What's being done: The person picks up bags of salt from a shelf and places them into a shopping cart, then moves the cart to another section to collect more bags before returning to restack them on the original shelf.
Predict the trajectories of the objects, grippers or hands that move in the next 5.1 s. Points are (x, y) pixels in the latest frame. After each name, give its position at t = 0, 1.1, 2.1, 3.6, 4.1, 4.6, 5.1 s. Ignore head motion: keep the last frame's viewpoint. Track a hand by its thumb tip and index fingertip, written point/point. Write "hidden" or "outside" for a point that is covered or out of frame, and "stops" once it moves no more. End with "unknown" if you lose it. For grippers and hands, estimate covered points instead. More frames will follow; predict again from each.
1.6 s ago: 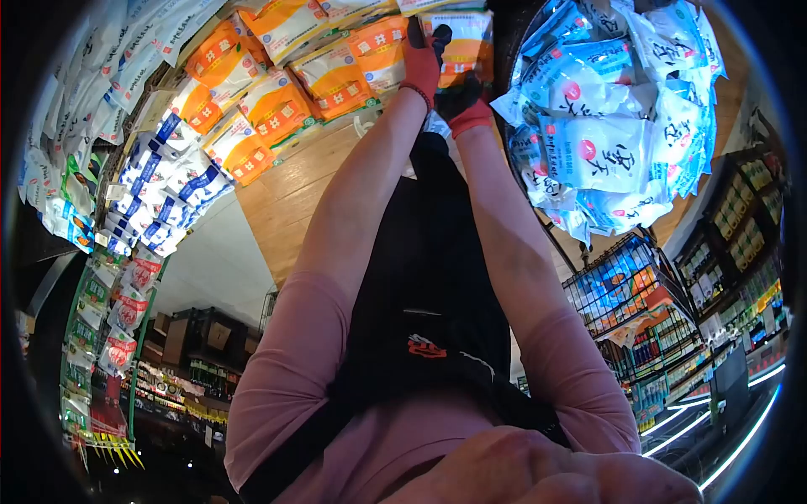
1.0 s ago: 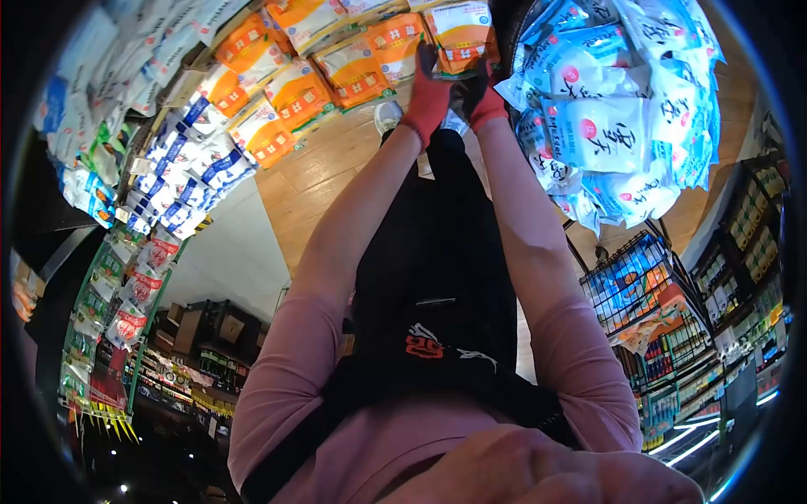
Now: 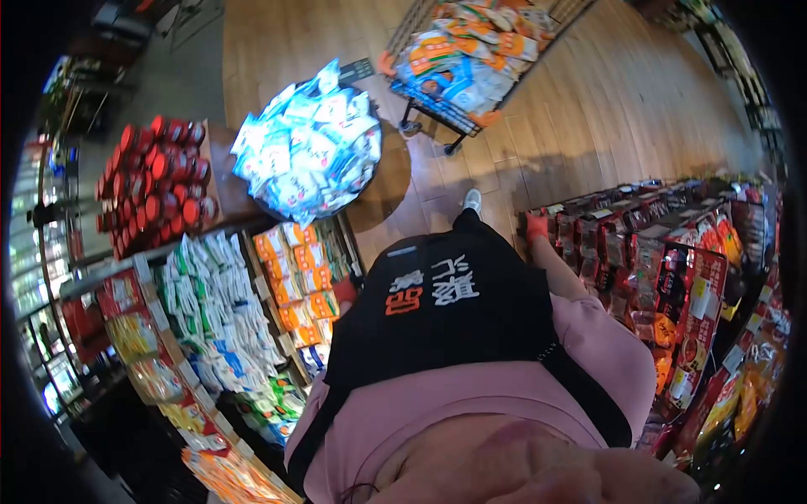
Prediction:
stack of orange and white salt bags: hidden (518, 33) (524, 29) (516, 1) (531, 13) (537, 12) (527, 16)
left hand: (350, 273)/(340, 272) (438, 192)/(434, 197) (498, 69)/(497, 65) (487, 4)/outside (504, 4)/(505, 2) (513, 7)/(509, 9) (514, 34)/(507, 32)
right hand: (526, 209)/(539, 212) (522, 39)/(523, 28) (517, 22)/(513, 36) (542, 5)/outside outside/(497, 1) outside outside

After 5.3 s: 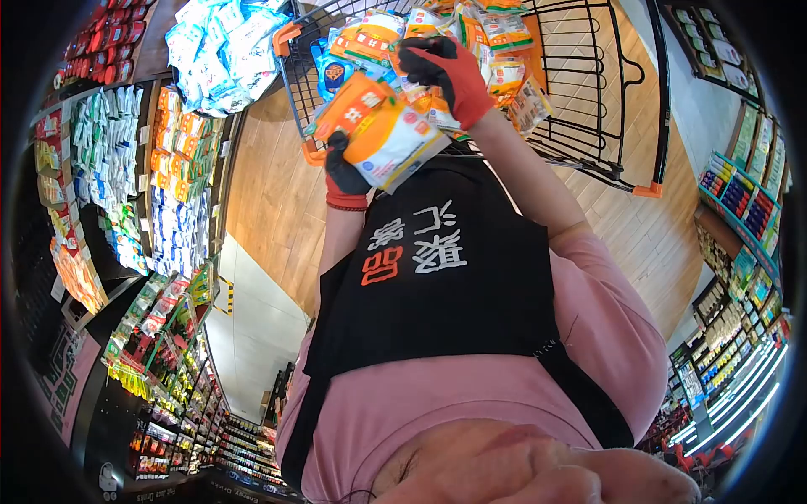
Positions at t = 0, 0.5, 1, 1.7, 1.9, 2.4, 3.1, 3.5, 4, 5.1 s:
stack of orange and white salt bags: (378, 134) (344, 171) (366, 142) (395, 127) (395, 122) (382, 119) (367, 130) (357, 140) (346, 150) (326, 149)
left hand: (340, 140)/(354, 112) (303, 184)/(317, 153) (339, 146)/(346, 133) (384, 119)/(390, 100) (364, 119)/(374, 106) (353, 122)/(374, 101) (311, 137)/(342, 113) (334, 153)/(345, 133) (324, 162)/(333, 143) (333, 155)/(334, 127)
right hand: (419, 53)/(422, 45) (484, 83)/(512, 79) (497, 78)/(507, 64) (416, 124)/(408, 66) (426, 107)/(420, 91) (388, 130)/(411, 68) (380, 127)/(379, 91) (426, 87)/(430, 71) (535, 99)/(541, 94) (400, 179)/(371, 170)

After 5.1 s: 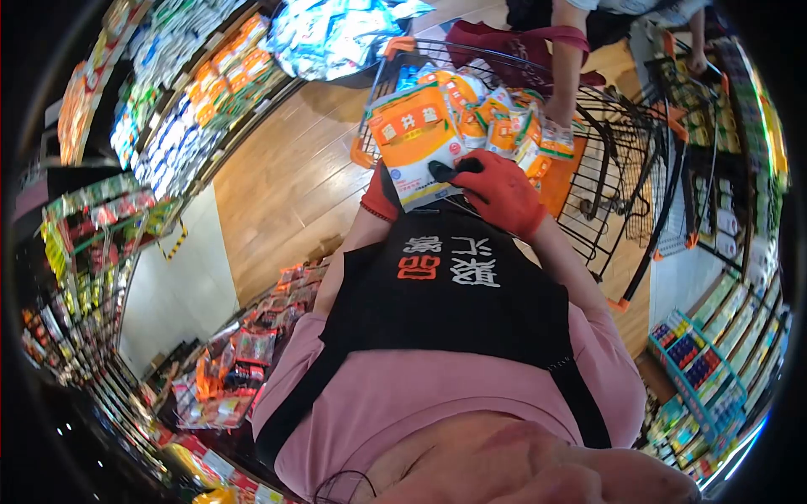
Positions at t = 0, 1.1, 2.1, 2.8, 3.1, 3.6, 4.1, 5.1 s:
stack of orange and white salt bags: (419, 144) (252, 169) (220, 76) (234, 72) (228, 73) (234, 74) stops
left hand: (412, 153)/(421, 135) (236, 183)/(226, 167) (210, 77)/(213, 75) (225, 77)/(220, 79) (224, 81)/(218, 80) (231, 86)/(230, 75) (208, 108)/(211, 94) (282, 123)/(289, 113)
right hand: (472, 195)/(459, 176) (234, 157)/(231, 144) (211, 67)/(217, 62) (231, 73)/(240, 65) (225, 73)/(233, 65) (247, 62)/(257, 51) (243, 72)/(258, 55) (332, 199)/(367, 230)

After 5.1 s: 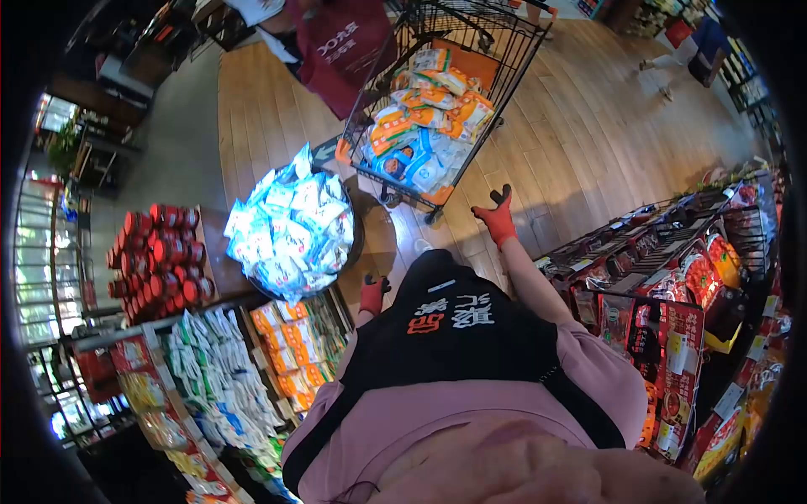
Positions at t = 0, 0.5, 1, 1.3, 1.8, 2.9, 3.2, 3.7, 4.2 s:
stack of orange and white salt bags: hidden hidden (454, 85) (440, 86) (442, 86) (432, 142) (436, 111) (443, 144) (447, 163)
left hand: (382, 277)/(374, 272) (382, 246)/(374, 244) (468, 288)/(461, 297) (478, 267)/(475, 279) (415, 134)/(416, 137) (424, 139)/(423, 138) (405, 132)/(419, 112) (429, 154)/(422, 153) (431, 175)/(428, 170)
right hand: (475, 211)/(507, 187) (480, 130)/(492, 103) (454, 96)/(457, 96) (453, 83)/(452, 91) (451, 78)/(451, 89) (439, 84)/(442, 80) (467, 117)/(450, 114) (443, 107)/(441, 92) (460, 113)/(460, 115)

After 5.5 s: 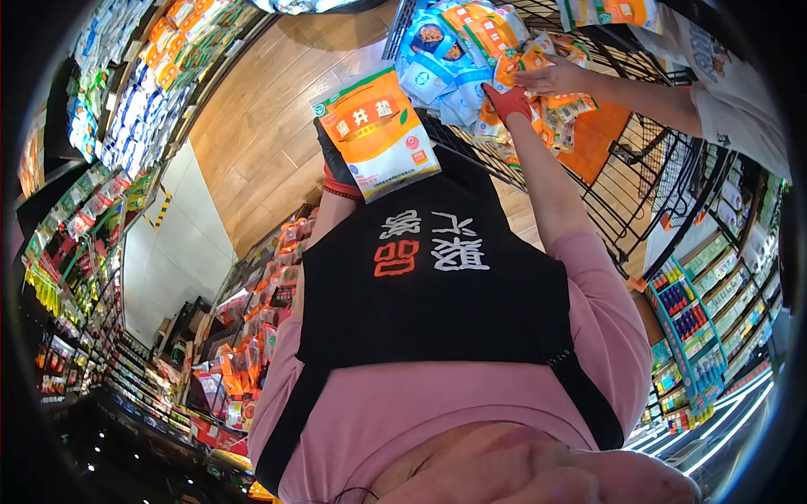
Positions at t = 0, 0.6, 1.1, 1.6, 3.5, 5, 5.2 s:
stack of orange and white salt bags: hidden hidden (418, 118) (421, 132) (169, 163) (154, 72) (160, 65)
right hand: (485, 87)/(524, 91) (500, 87)/(513, 90) (443, 90)/(477, 60) (431, 109)/(452, 93) (178, 167)/(191, 152) (141, 63)/(145, 63) (160, 62)/(160, 61)

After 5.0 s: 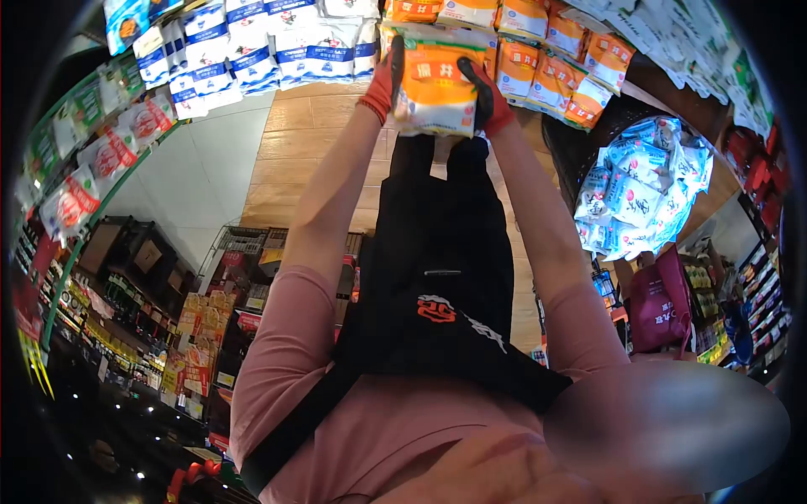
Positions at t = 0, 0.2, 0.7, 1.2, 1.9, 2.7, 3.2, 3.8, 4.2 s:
stack of orange and white salt bags: (438, 86) (438, 66) (434, 73) (530, 91) (532, 81) (534, 72) (526, 82) hidden hidden
left hand: (401, 54)/(408, 48) (402, 50)/(379, 37) (386, 51)/(378, 44) (388, 50)/(365, 41) (444, 76)/(401, 46) (529, 43)/(516, 25) (550, 78)/(558, 48) (318, 236)/(304, 226) (444, 190)/(443, 173)
right hand: (463, 70)/(453, 61) (448, 69)/(441, 53) (453, 67)/(447, 58) (549, 99)/(541, 86) (535, 78)/(557, 77) (586, 76)/(594, 71) (524, 102)/(547, 89) (530, 280)/(533, 277) (462, 329)/(454, 326)

